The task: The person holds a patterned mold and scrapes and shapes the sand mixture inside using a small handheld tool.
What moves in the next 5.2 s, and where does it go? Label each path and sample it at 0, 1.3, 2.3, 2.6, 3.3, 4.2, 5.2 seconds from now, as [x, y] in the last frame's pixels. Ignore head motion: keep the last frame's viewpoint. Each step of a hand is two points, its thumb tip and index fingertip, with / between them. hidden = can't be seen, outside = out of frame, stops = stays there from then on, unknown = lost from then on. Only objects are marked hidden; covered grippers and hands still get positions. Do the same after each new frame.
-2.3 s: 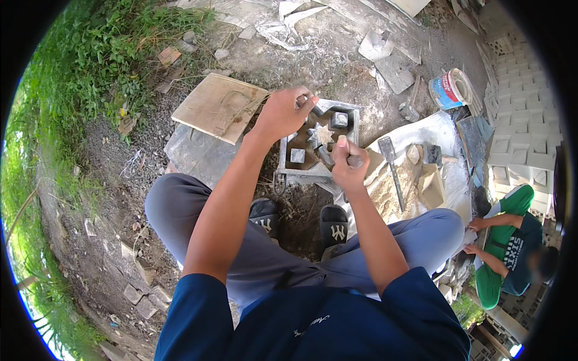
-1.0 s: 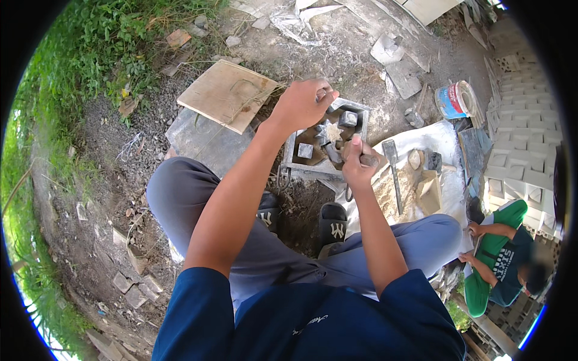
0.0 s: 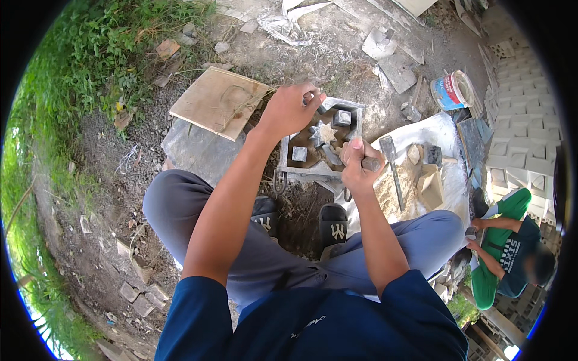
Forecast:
small metal tamping tool with handle: [354, 161] [356, 159] [345, 156] [344, 156] [333, 139] [333, 142] [332, 144]
left hand: [326, 98]/[316, 97] [326, 97]/[318, 97] [323, 97]/[313, 96] [323, 96]/[313, 94] [320, 96]/[312, 95] [326, 93]/[318, 92] [314, 90]/[318, 88]
right hand: [354, 137]/[351, 160] [359, 136]/[356, 161] [343, 133]/[340, 155] [336, 132]/[334, 151] [326, 117]/[331, 139] [325, 142]/[327, 137] [328, 147]/[329, 143]

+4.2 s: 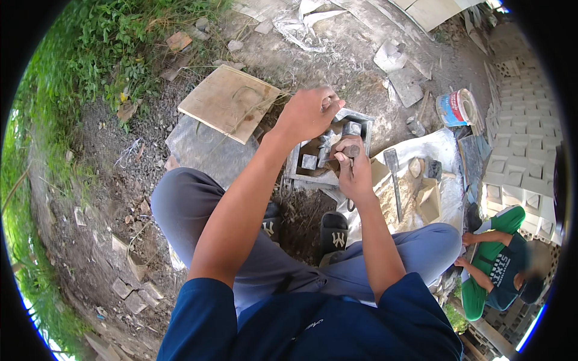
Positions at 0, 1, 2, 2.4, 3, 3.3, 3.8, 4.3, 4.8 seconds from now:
small metal tamping tool with handle: [346, 153] [344, 155] [364, 160] [344, 146] [353, 151] [349, 157] [342, 161] [357, 165] [353, 172]
left hand: [343, 105]/[334, 102] [331, 100]/[334, 98] [339, 103]/[333, 102] [334, 102]/[326, 101] [332, 101]/[327, 98] [332, 102]/[326, 99] [336, 102]/[328, 98] stops
right hand: [338, 153]/[341, 149] [340, 158]/[341, 154] [357, 155]/[364, 150] [341, 144]/[345, 140] [346, 151]/[348, 150] [342, 157]/[345, 156] [335, 161]/[338, 162] [355, 155]/[356, 157] [344, 164]/[348, 167]

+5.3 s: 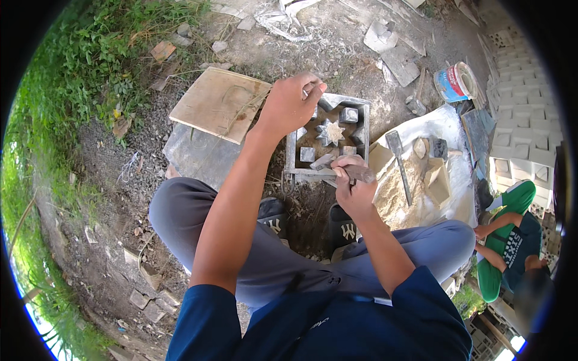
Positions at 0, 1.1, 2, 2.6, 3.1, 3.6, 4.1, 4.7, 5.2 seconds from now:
small metal tamping tool with handle: [347, 169] [330, 178] [350, 168] [337, 181] [328, 212] [325, 213] [317, 214] [327, 191] [330, 182]
left hand: [326, 87]/[318, 85] [322, 86]/[314, 85] [323, 86]/[313, 84] [324, 85]/[316, 84] [317, 87]/[310, 86] [314, 87]/[308, 85] [314, 86]/[308, 84] [314, 85]/[308, 83] [317, 81]/[309, 81]
right hand: [336, 163]/[337, 163] [315, 179]/[320, 169] [330, 173]/[333, 160] [320, 185]/[321, 171] [308, 201]/[311, 184] [310, 202]/[309, 184] [310, 200]/[304, 183] [311, 185]/[314, 171] [318, 177]/[312, 164]

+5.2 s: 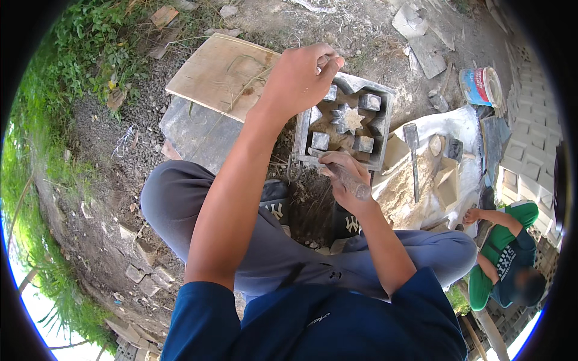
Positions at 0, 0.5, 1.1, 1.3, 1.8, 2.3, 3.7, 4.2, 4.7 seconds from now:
small metal tamping tool with handle: [341, 176] [344, 165] [341, 174] [333, 179] [353, 183] [337, 153] [359, 149] [332, 154] hidden
left hand: [343, 62]/[333, 60] [347, 58]/[337, 53] [341, 59]/[329, 54] [333, 60]/[320, 52] [334, 62]/[325, 58] [335, 64]/[326, 61] [333, 55]/[323, 51] [327, 54]/[321, 51] [319, 55]/[314, 51]
right hand: [329, 168]/[325, 155] [327, 170]/[323, 155] [327, 171]/[323, 160] [317, 173]/[327, 174] [360, 197]/[362, 212] [362, 160]/[355, 183] [411, 134]/[393, 170] [330, 126]/[339, 156] [316, 106]/[324, 150]

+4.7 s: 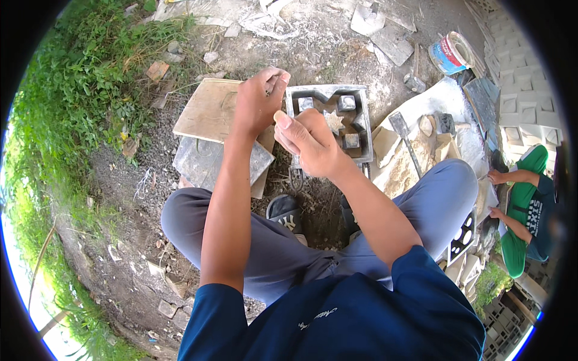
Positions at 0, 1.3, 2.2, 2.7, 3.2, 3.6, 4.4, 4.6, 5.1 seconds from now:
small metal tamping tool with handle: hidden hidden [355, 158] hidden hidden hidden [346, 153] [341, 152] [358, 152]
left hand: [285, 79]/[282, 77] [288, 75]/[283, 75] [295, 75]/[291, 73] [293, 78]/[291, 75] [296, 76]/[292, 73] [298, 75]/[293, 74] [297, 77]/[291, 76] [301, 75]/[295, 74] [302, 80]/[300, 78]
right hand: [281, 116]/[302, 150] [285, 136]/[312, 162] [353, 125]/[353, 167] [317, 141]/[328, 172] [322, 142]/[325, 169] [348, 137]/[342, 170] [353, 127]/[358, 163] [364, 120]/[360, 157] [405, 124]/[386, 152]

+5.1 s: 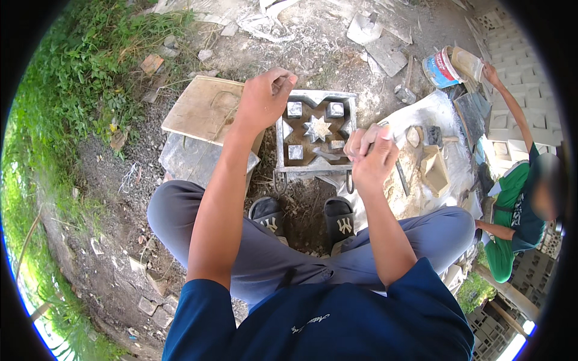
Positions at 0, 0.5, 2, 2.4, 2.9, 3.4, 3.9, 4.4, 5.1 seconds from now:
small metal tamping tool with handle: [341, 155] [352, 158] [361, 156] [366, 152] [360, 158] [362, 159] [360, 161] [368, 160] [356, 160]
right hand: [389, 129]/[369, 157] [386, 126]/[374, 156] [374, 145]/[370, 169] [393, 157]/[381, 176] [371, 140]/[370, 168] [374, 139]/[368, 166] [364, 143]/[359, 168] [374, 137]/[371, 164] [362, 140]/[357, 162]

